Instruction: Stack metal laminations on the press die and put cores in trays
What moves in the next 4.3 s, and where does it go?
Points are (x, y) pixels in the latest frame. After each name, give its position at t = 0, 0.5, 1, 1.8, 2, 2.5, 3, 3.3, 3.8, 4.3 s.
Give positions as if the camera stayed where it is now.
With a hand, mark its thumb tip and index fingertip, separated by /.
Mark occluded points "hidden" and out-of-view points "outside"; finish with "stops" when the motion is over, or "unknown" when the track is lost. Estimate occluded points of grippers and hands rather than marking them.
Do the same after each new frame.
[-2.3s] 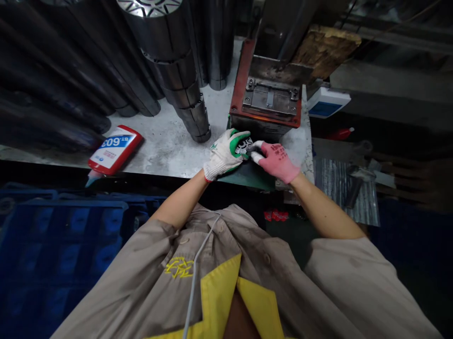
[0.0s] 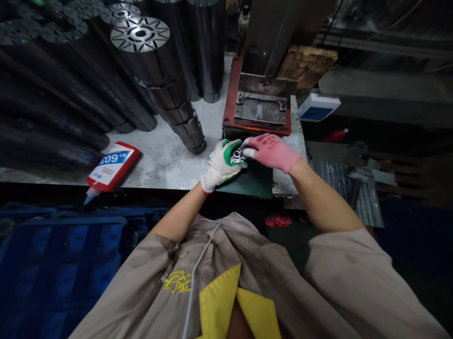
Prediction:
left hand: (247, 164)/(240, 141) (247, 165)/(242, 142) (246, 155)/(242, 143) (248, 164)/(240, 141) (246, 166)/(243, 144) (245, 165)/(244, 144) (251, 160)/(240, 141) (248, 164)/(241, 141) (248, 165)/(242, 142) unknown
right hand: (244, 148)/(244, 146) (244, 147)/(243, 144) (245, 125)/(253, 117) (249, 120)/(256, 112) (247, 114)/(258, 111) (240, 160)/(238, 163) (250, 121)/(255, 123) (244, 150)/(244, 148) (246, 137)/(247, 135) (241, 137)/(248, 132)

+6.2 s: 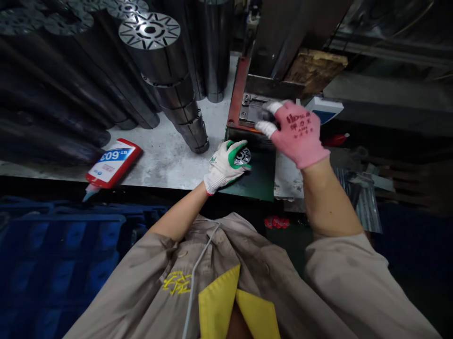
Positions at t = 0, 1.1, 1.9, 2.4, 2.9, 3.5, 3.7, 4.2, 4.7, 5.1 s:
left hand: (252, 168)/(242, 142) (249, 159)/(245, 143) (252, 167)/(247, 143) (248, 166)/(248, 145) (249, 159)/(247, 144) (248, 166)/(250, 145) (253, 157)/(251, 144) (255, 164)/(251, 144) (248, 169)/(253, 147) (249, 156)/(250, 146)
right hand: (251, 131)/(253, 123) (250, 122)/(268, 114) (249, 119)/(262, 114) (245, 161)/(241, 163) (250, 118)/(261, 114) (248, 158)/(245, 161) (253, 139)/(255, 132) (259, 142)/(255, 138) (246, 159)/(242, 163) (275, 163)/(265, 159)

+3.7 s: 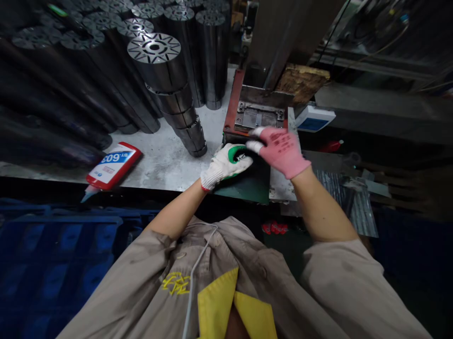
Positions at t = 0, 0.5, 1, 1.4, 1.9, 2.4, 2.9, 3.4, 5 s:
slotted cylindrical metal rotor core: (240, 156) (240, 160) (239, 161) (240, 158) (240, 160) (242, 171) (254, 166) (254, 171) (97, 238)
left hand: (249, 160)/(247, 148) (251, 167)/(247, 148) (244, 172)/(249, 151) (245, 159)/(246, 150) (245, 168)/(246, 149) (242, 163)/(241, 146) (264, 173)/(265, 150) (260, 177)/(260, 159) (117, 224)/(93, 222)
right hand: (248, 143)/(250, 137) (254, 145)/(250, 142) (242, 162)/(238, 166) (269, 165)/(260, 162) (254, 180)/(251, 170) (242, 180)/(240, 160) (268, 167)/(264, 161) (267, 168)/(265, 162) unknown

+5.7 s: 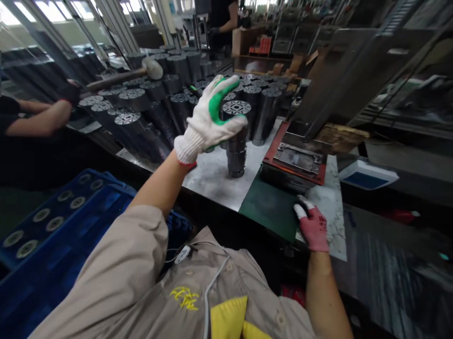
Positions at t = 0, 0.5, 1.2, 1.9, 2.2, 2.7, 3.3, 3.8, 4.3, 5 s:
slotted cylindrical metal rotor core: (236, 115) (265, 167) (267, 192) stops
left hand: (245, 126)/(234, 88) (286, 185)/(285, 148) (279, 201)/(273, 178) (280, 198)/(272, 179) (275, 197)/(272, 179) (280, 201)/(273, 179) (276, 199)/(273, 179) (277, 197)/(273, 180) (277, 199)/(272, 180) (279, 201)/(273, 179)
right hand: (296, 206)/(294, 201) (296, 205)/(294, 198) (294, 164)/(301, 160) (276, 191)/(271, 191) (271, 192)/(271, 191) (285, 165)/(291, 167) (275, 185)/(272, 187) (268, 190)/(270, 189) (264, 193)/(265, 194) (284, 170)/(287, 171)

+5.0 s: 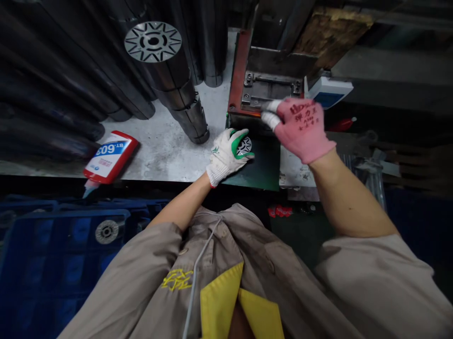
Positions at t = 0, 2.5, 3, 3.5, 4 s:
right hand: (258, 117)/(260, 116) (259, 114)/(259, 113) (246, 142)/(248, 140) (259, 125)/(258, 123) (265, 105)/(273, 96)

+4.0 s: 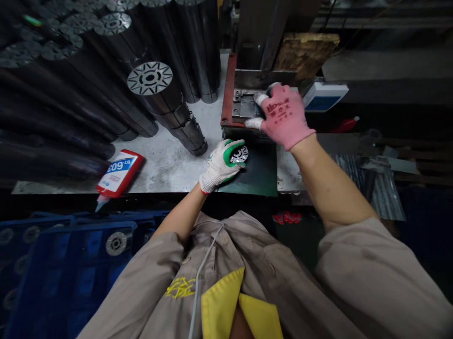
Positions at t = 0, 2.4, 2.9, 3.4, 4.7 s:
right hand: (255, 118)/(263, 109) (241, 154)/(242, 152) (251, 132)/(252, 131) (253, 119)/(261, 110) (242, 159)/(241, 161)

